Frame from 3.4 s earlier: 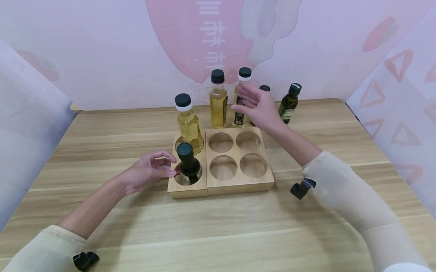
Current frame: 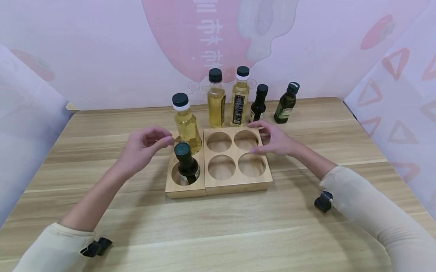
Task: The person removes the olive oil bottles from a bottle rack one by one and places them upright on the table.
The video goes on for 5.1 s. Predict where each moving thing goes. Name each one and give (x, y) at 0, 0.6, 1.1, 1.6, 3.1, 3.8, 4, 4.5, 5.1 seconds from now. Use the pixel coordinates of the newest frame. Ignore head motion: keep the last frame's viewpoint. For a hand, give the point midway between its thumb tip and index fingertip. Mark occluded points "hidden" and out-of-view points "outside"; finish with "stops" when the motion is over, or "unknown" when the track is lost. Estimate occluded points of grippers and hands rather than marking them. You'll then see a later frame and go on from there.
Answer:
small dark olive oil bottle with white label: (187, 164) (187, 164) (188, 165) (188, 165) (182, 157) (176, 151) (174, 148) (163, 143) (155, 133)
left hand: (165, 140) (184, 155) (184, 157) (184, 157) (179, 144) (172, 135) (169, 132) (159, 127) (148, 114)

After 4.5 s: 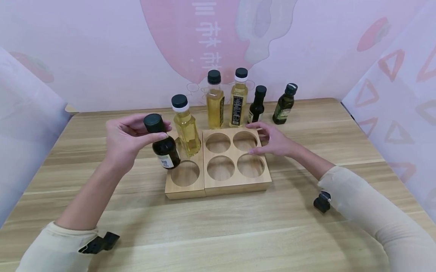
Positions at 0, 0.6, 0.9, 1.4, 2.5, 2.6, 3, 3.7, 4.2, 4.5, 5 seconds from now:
small dark olive oil bottle with white label: (163, 144) (154, 135) (150, 128) (150, 120) (161, 107) (162, 105) (167, 106) (176, 109) (183, 112) (187, 113) (187, 113)
left hand: (158, 128) (147, 116) (144, 109) (143, 101) (155, 90) (158, 89) (162, 90) (170, 97) (173, 100) (177, 102) (181, 104)

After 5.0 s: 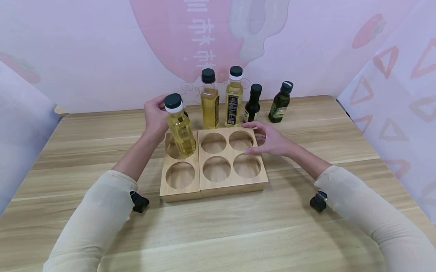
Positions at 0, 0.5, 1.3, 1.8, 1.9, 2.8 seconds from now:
left hand: (174, 104) (174, 105) (163, 108) (160, 111) (159, 112) (163, 115)

